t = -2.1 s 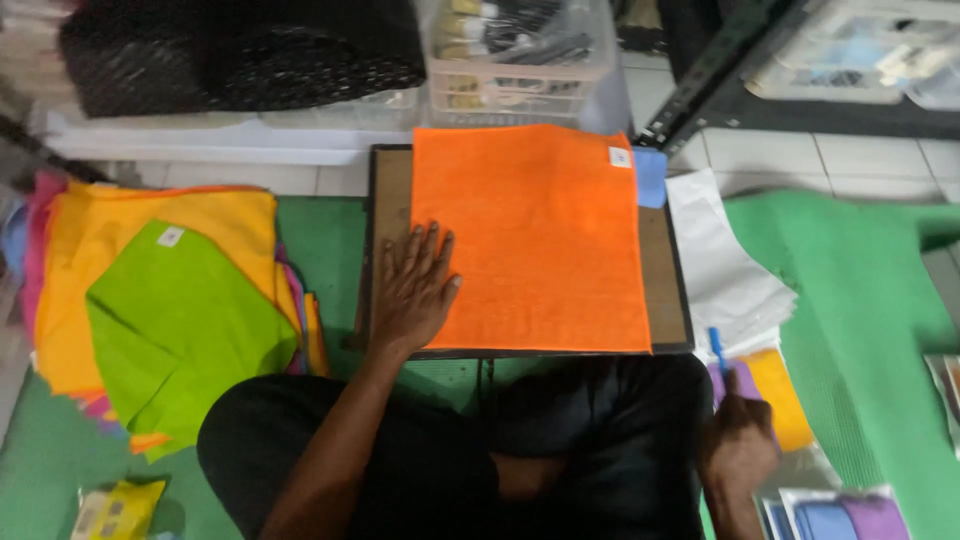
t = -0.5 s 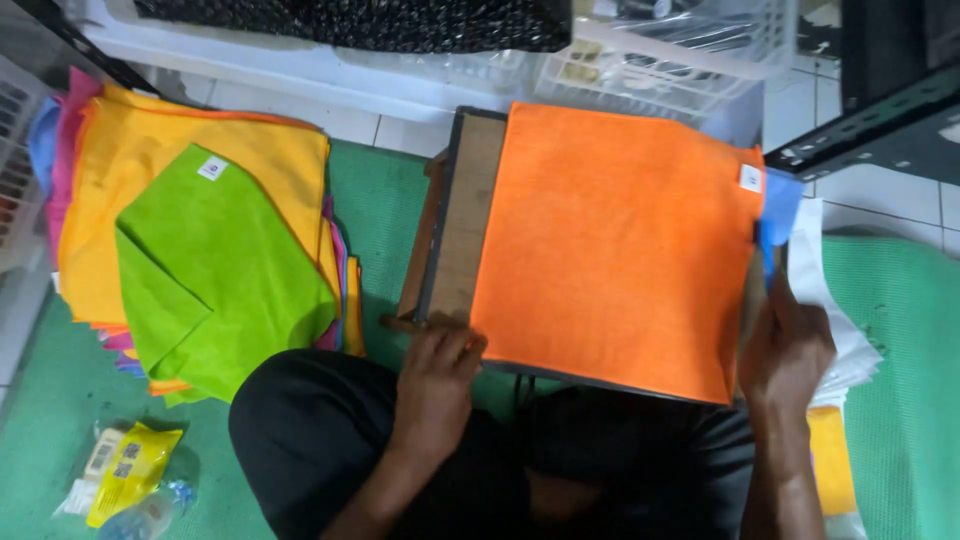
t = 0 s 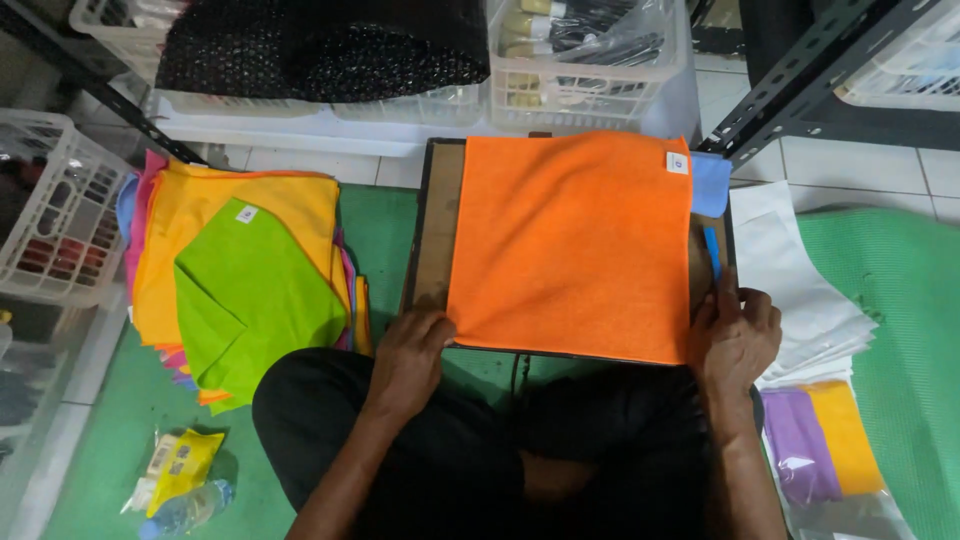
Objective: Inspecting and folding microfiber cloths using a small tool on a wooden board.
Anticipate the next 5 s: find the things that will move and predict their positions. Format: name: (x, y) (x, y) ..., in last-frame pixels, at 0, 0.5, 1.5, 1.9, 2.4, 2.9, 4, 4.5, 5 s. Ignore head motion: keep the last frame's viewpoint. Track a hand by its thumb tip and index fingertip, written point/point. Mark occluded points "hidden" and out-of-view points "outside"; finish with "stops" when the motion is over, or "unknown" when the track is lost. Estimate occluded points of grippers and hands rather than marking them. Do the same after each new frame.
orange microfiber cloth: (573, 247) (559, 257) (557, 265) (558, 264) (557, 266) (557, 264) (545, 289) (537, 270) (552, 273)
left hand: (453, 336)/(451, 336) (401, 353)/(437, 338) (446, 215)/(455, 210) (437, 198)/(455, 195) (453, 207)/(461, 181) (458, 204)/(457, 200) (440, 216)/(447, 205) (471, 226)/(461, 199) (499, 286)/(503, 245)
right hand: (710, 299)/(726, 267) (676, 375)/(663, 358) (675, 216)/(668, 213) (666, 214)/(664, 204) (666, 215)/(668, 210) (682, 218)/(675, 200) (683, 236)/(705, 225) (609, 263)/(631, 229) (689, 285)/(709, 272)

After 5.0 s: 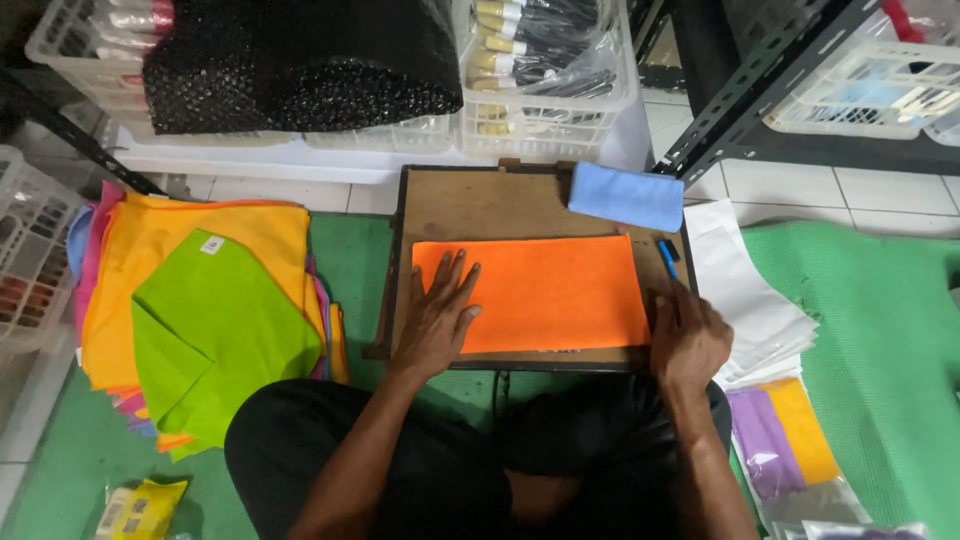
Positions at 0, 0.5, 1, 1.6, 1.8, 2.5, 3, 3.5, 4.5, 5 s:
small blue brush: (674, 274) (683, 285) (512, 323) (656, 336) (505, 320) (501, 286) (484, 265) (605, 277) (708, 359) (438, 266)
left hand: (482, 306)/(483, 266) (476, 309)/(461, 275) (477, 317)/(464, 270) (473, 314)/(464, 269) (475, 312)/(466, 272) (472, 310)/(464, 270) (473, 307)/(465, 267) (475, 307)/(454, 262) (479, 316)/(451, 265) (493, 384)/(471, 321)
right hand: (656, 296)/(674, 284) (690, 299)/(698, 302) (537, 356)/(536, 326) (674, 372)/(672, 340) (517, 357)/(510, 337) (530, 326)/(528, 308) (507, 303)/(496, 275) (622, 319)/(617, 311) (719, 393)/(725, 368) (479, 284)/(449, 259)

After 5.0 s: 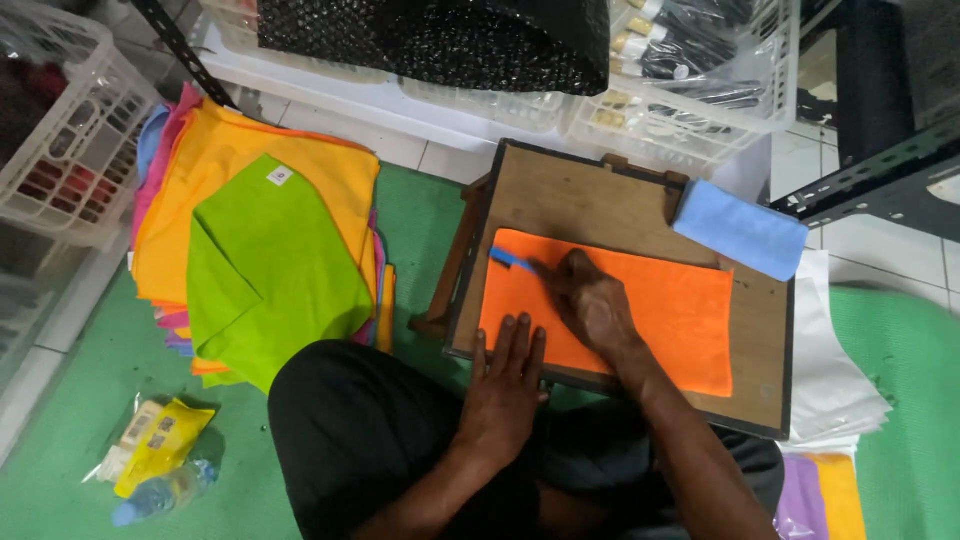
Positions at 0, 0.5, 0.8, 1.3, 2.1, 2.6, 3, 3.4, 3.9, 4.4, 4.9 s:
orange microfiber cloth: (622, 307) (622, 307) (622, 307) (608, 316) (558, 292) (544, 294) (543, 296) (543, 299) (553, 293) (547, 299) (553, 302)
small blue brush: (523, 264) (768, 334) (776, 343) (775, 358) stops
left hand: (545, 397)/(542, 330) (518, 327)/(511, 277) (520, 319)/(513, 268) (534, 317)/(529, 270) (539, 275)/(526, 286) (513, 278)/(499, 279) (508, 277)/(497, 271) (504, 273)/(481, 221) (542, 302)/(543, 254) (519, 298)/(483, 257) (518, 296)/(504, 279)
right hand: (554, 289)/(531, 256) (764, 360)/(778, 336) (762, 362)/(801, 343) (686, 372)/(717, 384) (551, 347)/(565, 311) (579, 357)/(566, 315) (577, 365)/(558, 322) (567, 383)/(567, 323) (538, 328)/(573, 280) (578, 298)/(607, 293) (580, 295)/(592, 283)

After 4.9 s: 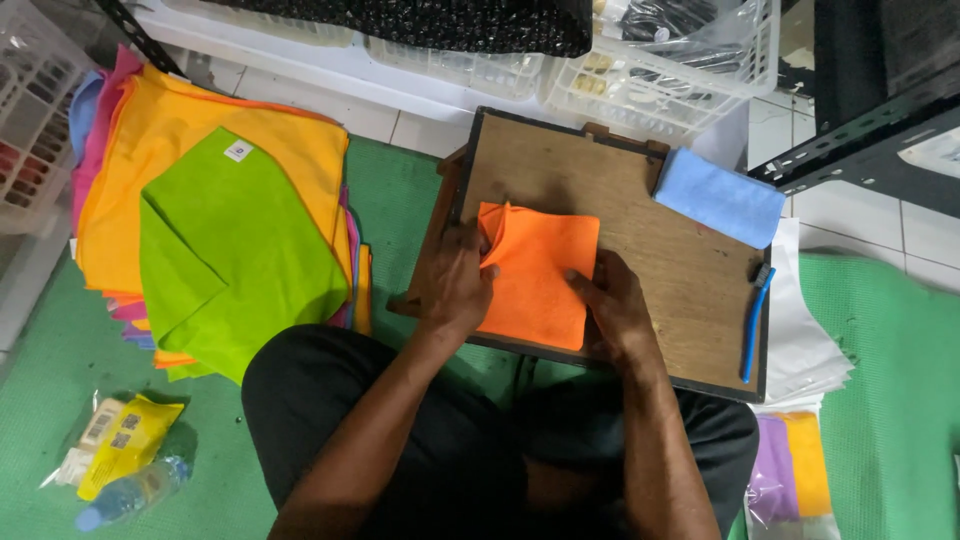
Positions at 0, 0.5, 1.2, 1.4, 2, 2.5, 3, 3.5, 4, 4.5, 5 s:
orange microfiber cloth: (535, 276) (563, 287) (566, 291) (567, 290) (565, 287) (560, 291) (549, 296) (544, 307) stops
small blue brush: (754, 321) (754, 321) (758, 307) (732, 296) (722, 299) (724, 322) stops
left hand: (499, 271)/(484, 254) (530, 272)/(519, 245) (543, 311)/(481, 221) (540, 301)/(488, 223) (535, 289)/(494, 216) (551, 295)/(545, 204) (511, 278)/(501, 260) (509, 275)/(506, 258) (513, 276)/(513, 260) stops
right hand: (563, 268)/(574, 256) (584, 312)/(584, 278) (750, 330)/(758, 337) (732, 327)/(739, 321) (721, 332)/(726, 311) (594, 301)/(609, 261) (592, 309)/(590, 295) (587, 313)/(594, 294) (612, 328)/(629, 299) (615, 318)/(626, 307) (596, 355)/(575, 335)

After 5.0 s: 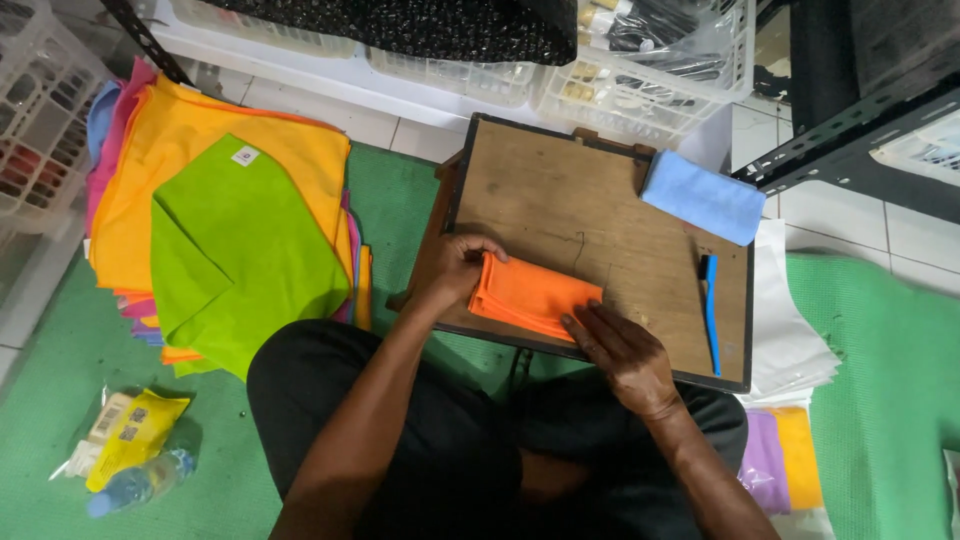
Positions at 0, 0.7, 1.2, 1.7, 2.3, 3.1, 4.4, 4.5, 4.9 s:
orange microfiber cloth: (534, 295) (525, 296) (544, 309) (646, 313) (606, 346) (580, 297) stops
left hand: (503, 265)/(507, 258) (510, 299)/(511, 243) (517, 303)/(527, 273) (629, 329)/(629, 286) (596, 313)/(589, 297) (515, 285)/(559, 265) (540, 257)/(535, 221) (542, 264)/(526, 218) (544, 272)/(506, 213)
right hand: (587, 341)/(567, 322) (519, 355)/(531, 284) (576, 324)/(592, 312) (651, 332)/(672, 323) (621, 325)/(614, 331) (576, 342)/(584, 310) (622, 278)/(636, 264) (609, 306)/(639, 276) (629, 313)/(639, 317)

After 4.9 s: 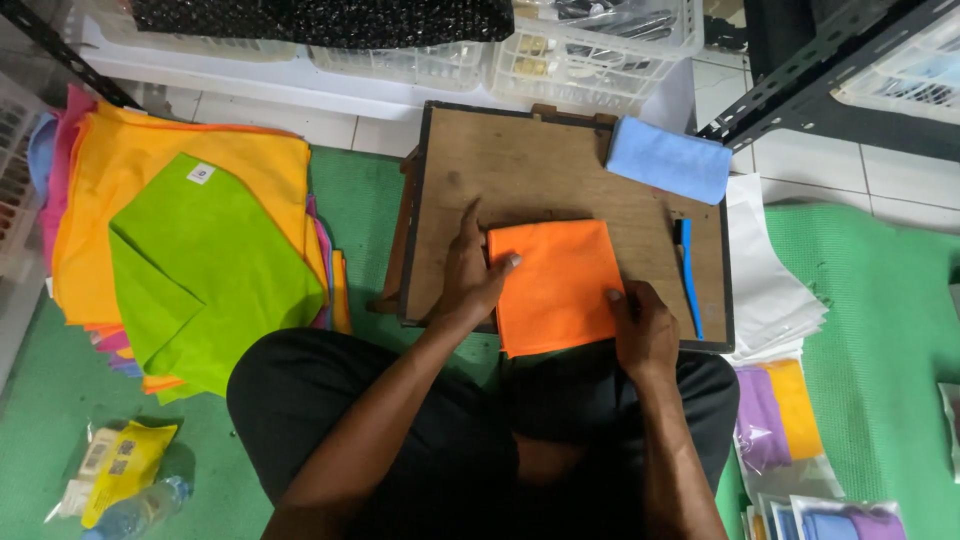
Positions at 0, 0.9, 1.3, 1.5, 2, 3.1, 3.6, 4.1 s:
orange microfiber cloth: (557, 285) (549, 274) (553, 291) (559, 301) (559, 320) (578, 331) (578, 318) (576, 321)
left hand: (517, 258)/(472, 203) (513, 252)/(502, 228) (512, 277)/(512, 256) (519, 289)/(519, 260) (509, 289)/(519, 248) (537, 315)/(534, 302) (537, 302)/(530, 286) (534, 273)/(533, 274)
right hand: (610, 290)/(621, 293) (573, 294)/(588, 281) (586, 308)/(587, 273) (590, 313)/(589, 286) (613, 319)/(598, 308) (608, 341)/(608, 324) (611, 320)/(610, 296) (608, 322)/(600, 302)

